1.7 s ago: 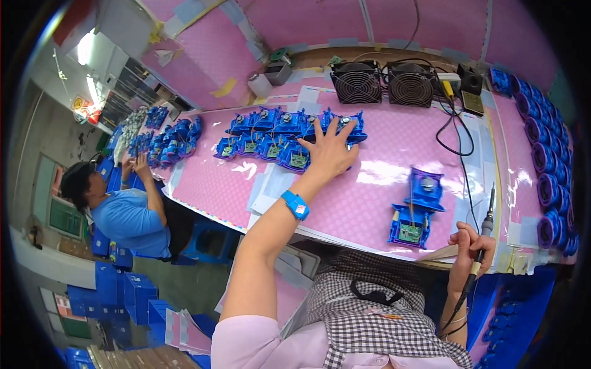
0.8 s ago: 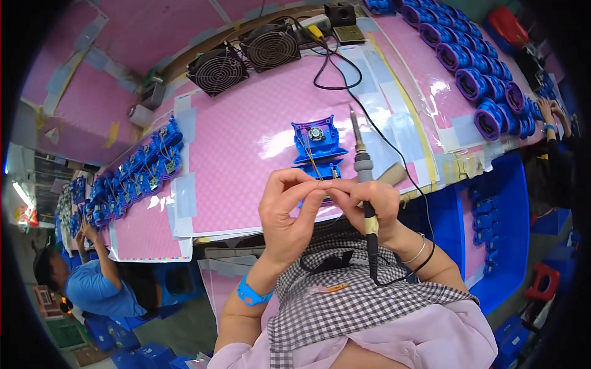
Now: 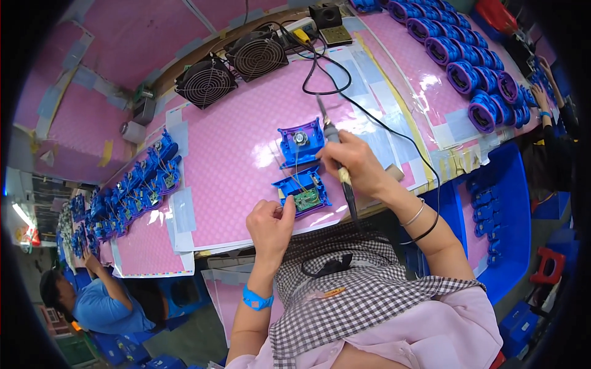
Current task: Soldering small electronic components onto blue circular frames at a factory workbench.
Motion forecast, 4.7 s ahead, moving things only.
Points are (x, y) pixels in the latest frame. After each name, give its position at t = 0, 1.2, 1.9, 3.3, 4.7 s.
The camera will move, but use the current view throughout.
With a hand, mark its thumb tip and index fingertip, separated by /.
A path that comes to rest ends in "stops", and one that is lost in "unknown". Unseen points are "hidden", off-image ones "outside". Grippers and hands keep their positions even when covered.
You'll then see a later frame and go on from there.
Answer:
soldering iron: (338, 159) (360, 171) (371, 160) (371, 159) (378, 159)
left hand: (291, 199)/(282, 214) (279, 169)/(279, 160) (297, 163)/(296, 156) (295, 158)/(292, 156) (302, 164)/(301, 159)
right hand: (332, 167)/(337, 165) (345, 169)/(339, 160) (356, 158)/(352, 150) (353, 160)/(349, 151) (362, 158)/(358, 149)

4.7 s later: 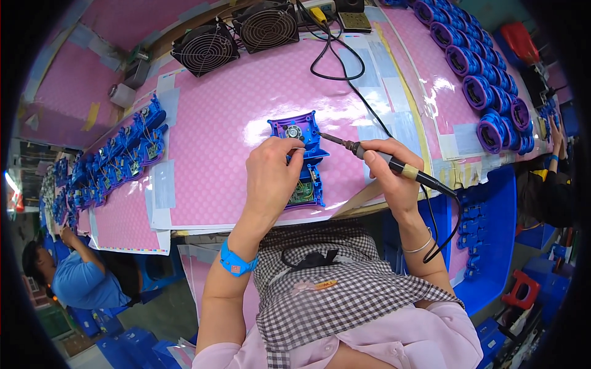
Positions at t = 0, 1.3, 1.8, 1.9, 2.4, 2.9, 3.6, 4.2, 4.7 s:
soldering iron: (383, 160) (360, 164) (380, 156) (402, 156) (413, 162) (356, 167) (441, 157) (483, 143) (485, 141)
blue housing half with speaker: (295, 135) (295, 135) (295, 135) (295, 135) (295, 135) (295, 135) (295, 135) (295, 135) (246, 159)
blue housing half with circuit board: (305, 188) (305, 188) (305, 188) (305, 188) (305, 188) (305, 188) (305, 188) (305, 188) (201, 188)
blue housing half with speaker: (490, 135) (490, 135) (490, 135) (490, 135) (490, 135) (490, 135) (490, 135) (485, 122) hidden
left hand: (299, 150)/(299, 145) (286, 150)/(286, 142) (288, 148)/(288, 141) (288, 150)/(288, 142) (290, 147)/(288, 140) (285, 149)/(284, 141) (292, 144)/(291, 138) (287, 155)/(279, 148) (243, 183)/(237, 176)
right hand: (366, 155)/(364, 145) (341, 160)/(337, 149) (369, 152)/(364, 140) (390, 149)/(385, 135) (400, 154)/(394, 145) (338, 164)/(334, 153) (438, 149)/(435, 134) (486, 129)/(494, 125) (490, 129)/(494, 129)

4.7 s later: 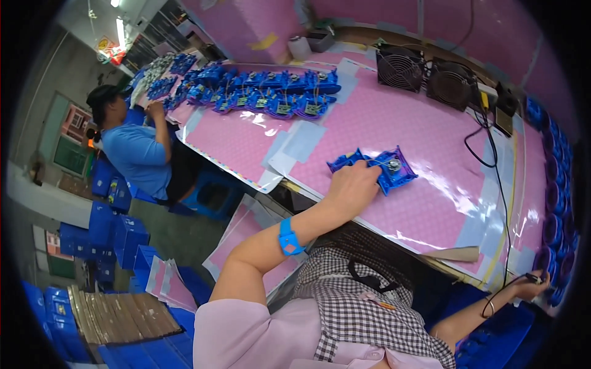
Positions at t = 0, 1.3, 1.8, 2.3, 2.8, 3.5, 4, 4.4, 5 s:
soldering iron: (534, 279) (476, 208) (468, 198) (492, 236) (462, 240) (458, 236) (475, 237) stops
blue housing half with speaker: (394, 170) (247, 117) stops
blue housing half with circuit board: (349, 164) (230, 129) stops
blue housing half with speaker: hidden (448, 197) (462, 163) (439, 182) stops
blue housing half with circuit board: hidden (436, 220) (402, 218) (429, 220) stops
left hand: (374, 185)/(373, 177) (420, 213)/(404, 210) (380, 225)/(363, 227) (386, 188)/(377, 190) (418, 179)/(423, 176) (423, 180)/(428, 177) (434, 189)/(439, 182) (436, 190)/(440, 185) (412, 171)/(408, 168)
right hand: (543, 270)/(545, 273) (457, 200)/(469, 198) (456, 196)/(465, 194) (483, 234)/(481, 222) (457, 229)/(457, 219) (452, 228)/(456, 216) (469, 226)/(471, 218) stops

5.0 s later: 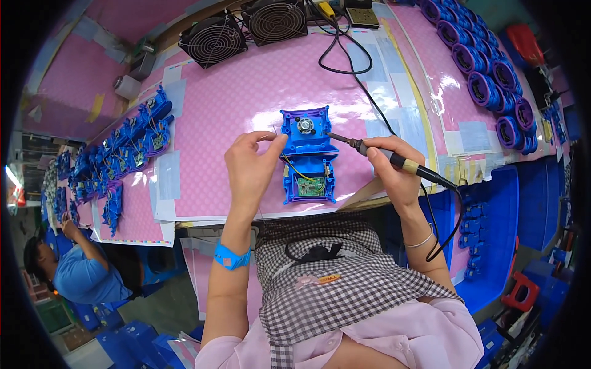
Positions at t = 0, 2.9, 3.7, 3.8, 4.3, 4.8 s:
soldering iron: (384, 155) hidden (397, 159) (397, 159) (373, 161) (369, 158)
left hand: (273, 137)/(269, 136) (312, 143)/(309, 139) (291, 143)/(284, 129) (278, 144)/(268, 130) (300, 141)/(295, 135) (300, 138)/(298, 134)

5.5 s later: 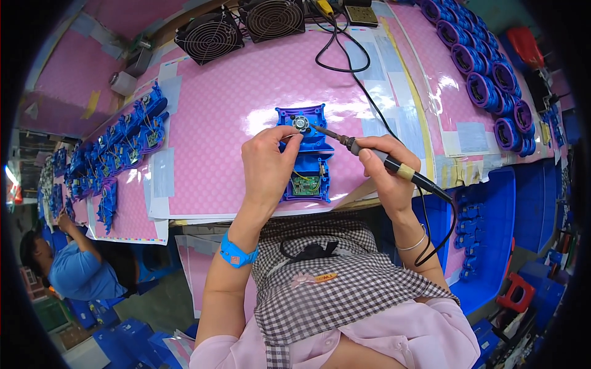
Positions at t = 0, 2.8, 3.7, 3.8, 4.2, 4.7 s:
soldering iron: (379, 157) (441, 67) (484, 62) (482, 66) (419, 142) (363, 119)
blue housing half with speaker: (302, 125) (123, 182) (124, 185) stops
blue housing half with circuit board: (307, 181) (129, 208) (129, 211) stops
blue housing half with speaker: (480, 90) (384, 33) (321, 116) (321, 116) (321, 116) (313, 114)
blue housing half with circuit board: hidden hidden (497, 74) (494, 73) (393, 111) (297, 183)
left hand: (297, 136)/(294, 132) (118, 208)/(116, 206) (208, 184)/(224, 192) (217, 189)/(234, 195) (251, 171)/(255, 175) (283, 189)/(269, 196)
right hand: (362, 153)/(359, 140) (432, 64)/(436, 51) (483, 61)/(491, 57) (483, 67)/(490, 62) (399, 137)/(408, 126) (349, 131)/(351, 125)

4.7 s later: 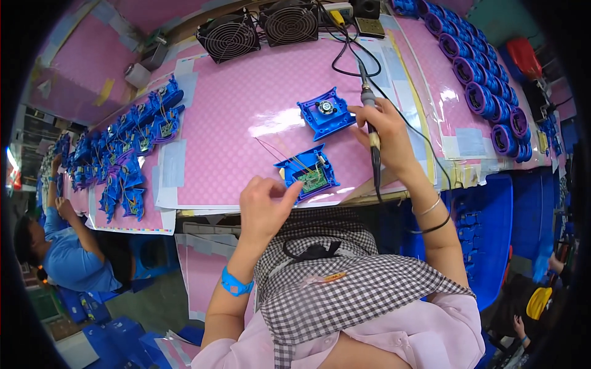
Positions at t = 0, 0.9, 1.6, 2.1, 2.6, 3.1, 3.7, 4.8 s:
soldering iron: (371, 120) (394, 161) (368, 153) (363, 158) (380, 150) (375, 149) (378, 150) (384, 150)
blue housing half with speaker: (326, 113) (306, 126) stops
left hand: (293, 183)/(279, 190) (255, 144)/(258, 137) (284, 140)/(288, 134) (286, 138)/(290, 133) (302, 138)/(304, 124) (302, 135)/(302, 124) (264, 141)/(260, 145) (306, 142)/(307, 136)
right hand: (357, 130)/(360, 124) (372, 156)/(371, 148) (351, 150)/(348, 139) (348, 157)/(346, 144) (365, 146)/(361, 137) (361, 147)/(357, 137) (363, 148)/(360, 139) (368, 148)/(364, 138)

